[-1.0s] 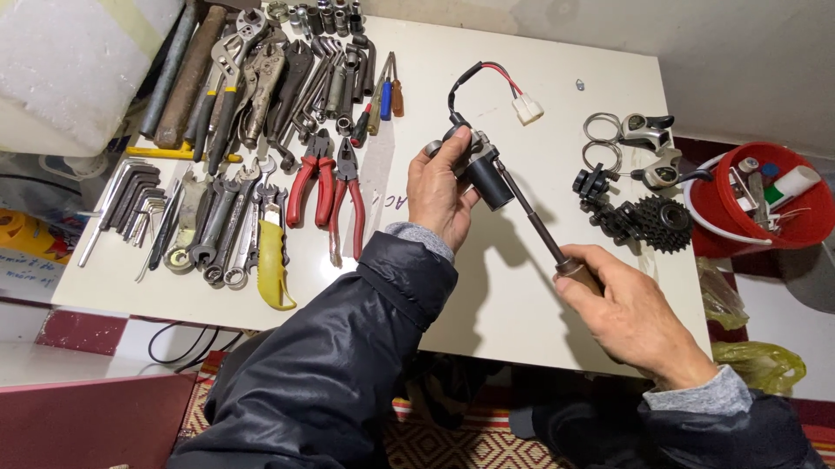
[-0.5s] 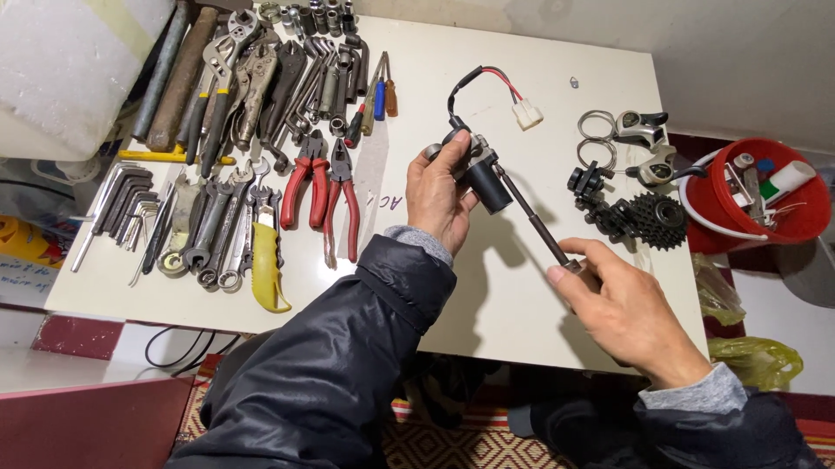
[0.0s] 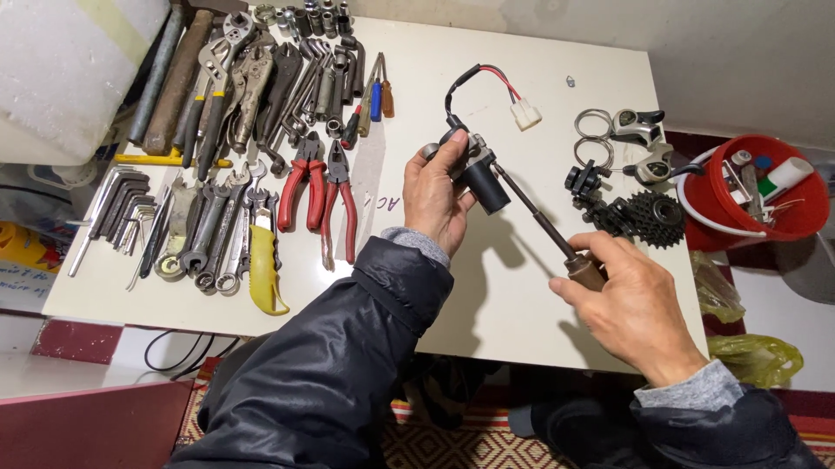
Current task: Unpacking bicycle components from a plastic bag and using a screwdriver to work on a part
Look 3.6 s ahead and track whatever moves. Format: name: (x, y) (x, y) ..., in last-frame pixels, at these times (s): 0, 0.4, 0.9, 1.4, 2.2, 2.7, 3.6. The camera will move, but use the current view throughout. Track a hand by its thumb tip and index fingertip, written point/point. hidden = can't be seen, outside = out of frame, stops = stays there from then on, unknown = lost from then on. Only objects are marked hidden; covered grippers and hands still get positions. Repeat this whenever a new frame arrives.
long screwdriver with brown wooden handle: (568, 253) (557, 259) (564, 264) (537, 282) (537, 273) stops
left hand: (463, 137)/(435, 148) (461, 137)/(434, 148) (457, 139)/(436, 152) (445, 137)/(449, 151) (453, 136)/(461, 150) (453, 138)/(464, 151) (454, 143)/(466, 143)
right hand: (554, 283)/(566, 248) (551, 288)/(560, 256) (555, 291)/(565, 263) (534, 305)/(530, 285) (537, 295)/(530, 278) stops

